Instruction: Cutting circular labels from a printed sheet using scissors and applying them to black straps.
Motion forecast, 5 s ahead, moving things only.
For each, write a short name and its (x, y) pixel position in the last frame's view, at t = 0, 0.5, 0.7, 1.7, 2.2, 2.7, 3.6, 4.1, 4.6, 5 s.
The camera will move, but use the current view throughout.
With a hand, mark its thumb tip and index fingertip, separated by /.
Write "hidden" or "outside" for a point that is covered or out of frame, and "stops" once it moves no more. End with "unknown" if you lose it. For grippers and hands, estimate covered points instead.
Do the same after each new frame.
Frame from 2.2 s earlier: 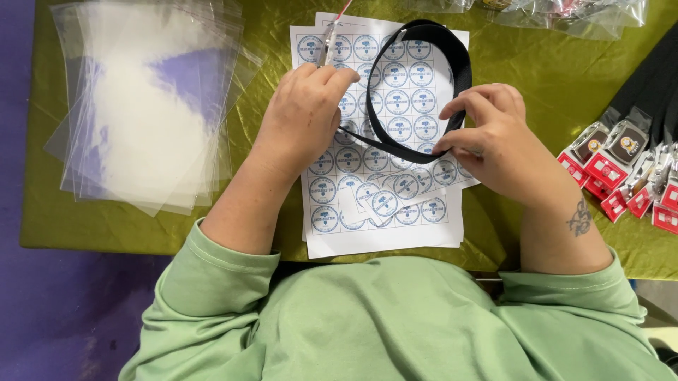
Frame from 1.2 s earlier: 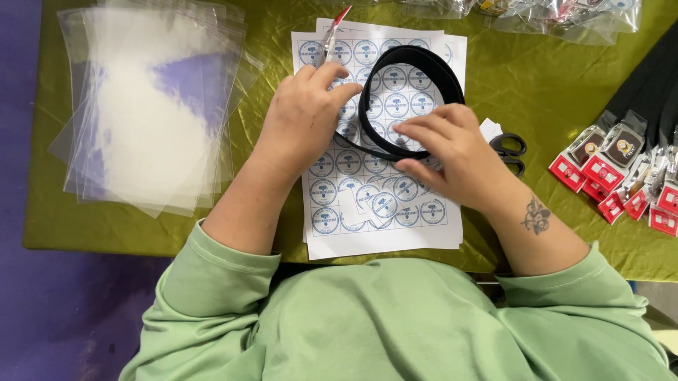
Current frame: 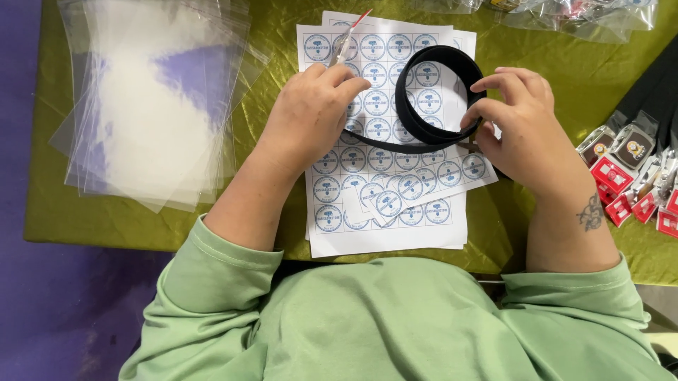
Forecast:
black belt with buckle and red tag: (436, 97) (439, 96) (437, 99) (409, 104) (414, 89) (418, 89) (418, 91) (411, 97) (435, 102) (433, 101)
left hand: (334, 101)/(363, 85) (334, 102)/(364, 80) (336, 105)/(367, 77) (359, 103)/(373, 89) (375, 134)/(376, 76) (375, 126)/(373, 114) (377, 123)/(365, 121) (349, 90)/(323, 110) (348, 101)/(324, 110) (383, 139)/(377, 125)
right hand: (484, 127)/(471, 127) (429, 129)/(428, 112) (436, 130)/(421, 122) (405, 148)/(399, 132) (433, 127)/(423, 122) (407, 147)/(401, 140) (417, 135)/(413, 130) (417, 143)/(430, 139) (450, 118)/(466, 120) (422, 126)/(422, 116)

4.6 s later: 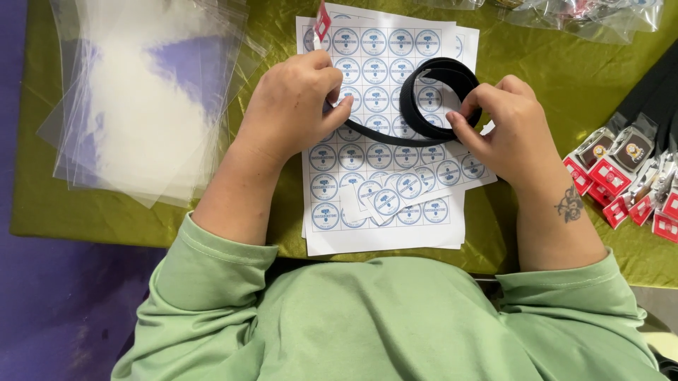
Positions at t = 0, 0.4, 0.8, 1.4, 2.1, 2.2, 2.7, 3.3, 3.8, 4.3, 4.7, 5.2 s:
black belt with buckle and red tag: (436, 101) (435, 99) (442, 98) (425, 107) (422, 109) (422, 109) (412, 100) (415, 92) (410, 87) (408, 91) (408, 88) (410, 85)
left hand: (347, 97)/(323, 106) (383, 137)/(377, 122) (377, 128)/(370, 128) (362, 105)/(390, 88) (384, 118)/(394, 111) (386, 121)/(396, 110) (323, 82)/(351, 60) (372, 133)/(381, 106) (381, 127)/(381, 114) (377, 130)/(379, 112) (376, 121)/(383, 98) (377, 123)/(382, 109)
right hand: (451, 117)/(468, 119) (422, 125)/(423, 114) (446, 120)/(438, 118) (459, 135)/(448, 136) (402, 162)/(415, 124) (406, 147)/(412, 128) (438, 129)/(427, 126) (459, 105)/(442, 103) (424, 124)/(422, 115) (423, 124)/(419, 116) (425, 122)/(422, 109) (419, 127)/(420, 109)

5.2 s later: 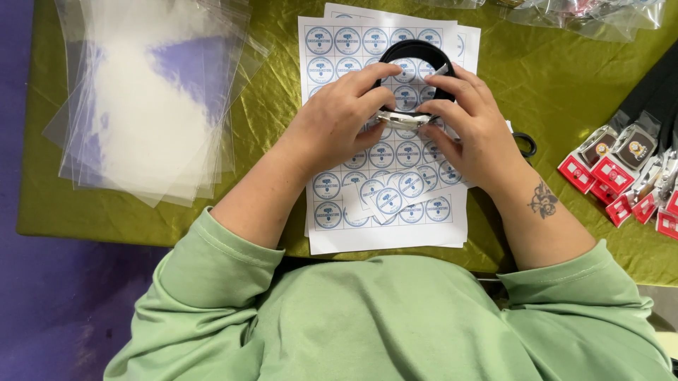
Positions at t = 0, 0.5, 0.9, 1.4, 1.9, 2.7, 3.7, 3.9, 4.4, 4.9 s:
black belt with buckle and red tag: (413, 85) (410, 86) (410, 92) (409, 94) (405, 96) (402, 112) (404, 112) (404, 111) (403, 111) (413, 111)
clear plastic bag: hidden hidden hidden hidden hidden hidden (158, 97) (158, 92) (171, 68) (347, 62)
left hand: (380, 122)/(385, 108) (390, 133)/(388, 111) (385, 132)/(386, 116) (385, 131)/(376, 116) (384, 135)/(369, 119) (372, 73)/(346, 21) (186, 34)/(154, 11) (172, 26)/(144, 2) (183, 1)/outside (397, 100)/(426, 66)
right hand: (422, 127)/(423, 109) (428, 124)/(420, 111) (413, 139)/(422, 119) (412, 139)/(422, 122) (413, 144)/(424, 123) (413, 149)/(415, 123) (416, 150)/(416, 125) (415, 148)/(416, 123) (415, 148)/(417, 124) (414, 147)/(420, 128)

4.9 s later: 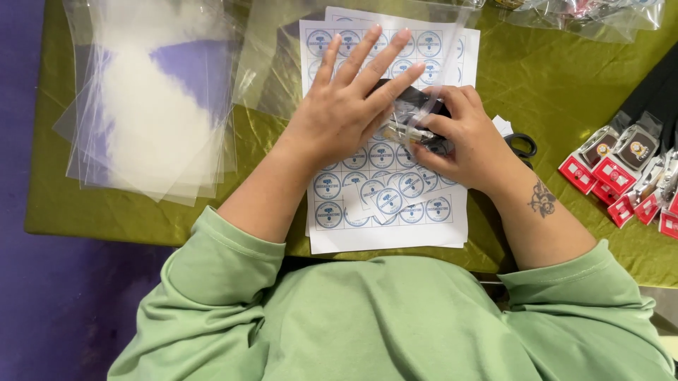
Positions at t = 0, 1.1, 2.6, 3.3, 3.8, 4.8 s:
black belt with buckle and red tag: (411, 111) (435, 79) (467, 57) (461, 59) (459, 60) (424, 91)
clear plastic bag: (344, 64) (333, 80) (323, 77) (321, 73) (321, 73) (317, 68)
left hand: (394, 101)/(422, 67) (411, 136)/(428, 125) (378, 112)/(373, 103) (364, 108)/(380, 99) (382, 114)/(372, 98) (380, 119)/(372, 93)
right hand: (411, 147)/(417, 128) (440, 113)/(446, 96) (463, 87)/(465, 76) (459, 88)/(461, 76) (457, 91)/(460, 77) (434, 124)/(441, 103)

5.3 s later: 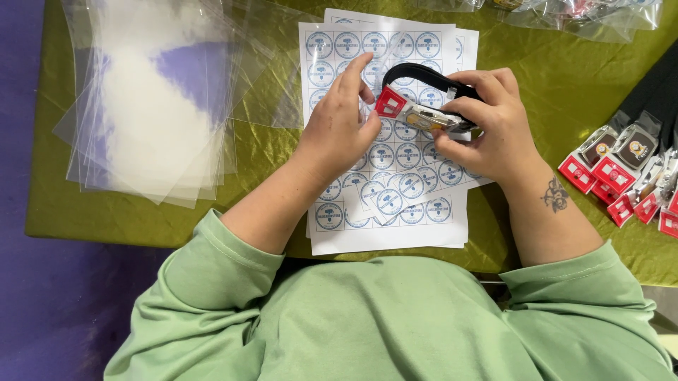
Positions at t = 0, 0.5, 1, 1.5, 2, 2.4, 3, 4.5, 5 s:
black belt with buckle and red tag: (426, 99) (426, 108) (434, 93) (428, 106) (418, 101) (428, 102) (402, 94) (411, 94) (412, 94)
clear plastic bag: (318, 69) (315, 64) (327, 58) (321, 60) (342, 67) (341, 68) (357, 70) (385, 64) (409, 81)
left hand: (376, 115)/(369, 56) (377, 95)/(377, 94) (378, 114)/(409, 67) (392, 108)/(406, 62) (419, 132)/(443, 95) (432, 143)/(414, 63) (447, 193)/(466, 129) (404, 107)/(382, 47) (410, 109)/(417, 81)
right hand: (438, 131)/(444, 111) (430, 142)/(438, 119) (428, 121)/(444, 107) (416, 135)/(431, 118) (409, 137)/(424, 110) (412, 142)/(429, 116) (425, 127)/(427, 115) (415, 138)/(433, 120) (416, 136)/(432, 120)

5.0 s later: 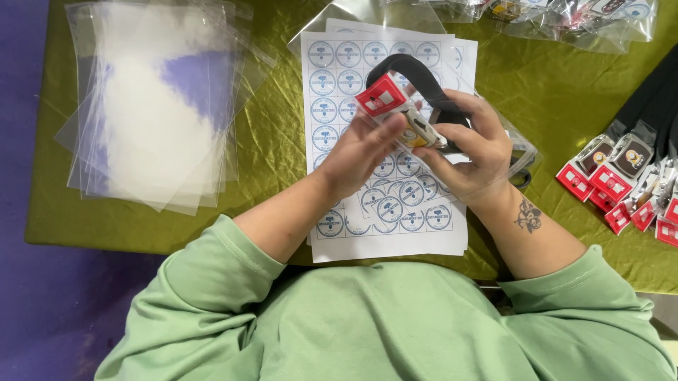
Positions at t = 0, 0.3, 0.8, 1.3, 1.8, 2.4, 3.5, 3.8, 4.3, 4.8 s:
black belt with buckle and red tag: (411, 103) (414, 105) (415, 96) (401, 82) (403, 81) (415, 76) (386, 84) (384, 85) (369, 78) hidden
clear plastic bag: (408, 90) (414, 94) (432, 104) (423, 94) (425, 99) (449, 100) (423, 98) (422, 99) (417, 97) hidden
left hand: (409, 118)/(416, 90) (381, 98)/(377, 51) (407, 117)/(427, 99) (376, 94)/(384, 55) (400, 123)/(411, 72) (343, 63)/(338, 30) (374, 147)/(379, 55) (369, 146)/(375, 51) (370, 106)/(354, 54) unknown
right hand: (415, 144)/(431, 129) (415, 149)/(431, 126) (414, 143)/(433, 120) (432, 135)/(458, 104) (441, 139)/(461, 103) (435, 122)/(449, 101) (444, 118)/(432, 93) (440, 121)/(429, 98) (448, 122)/(433, 100) (543, 76)/(548, 97)

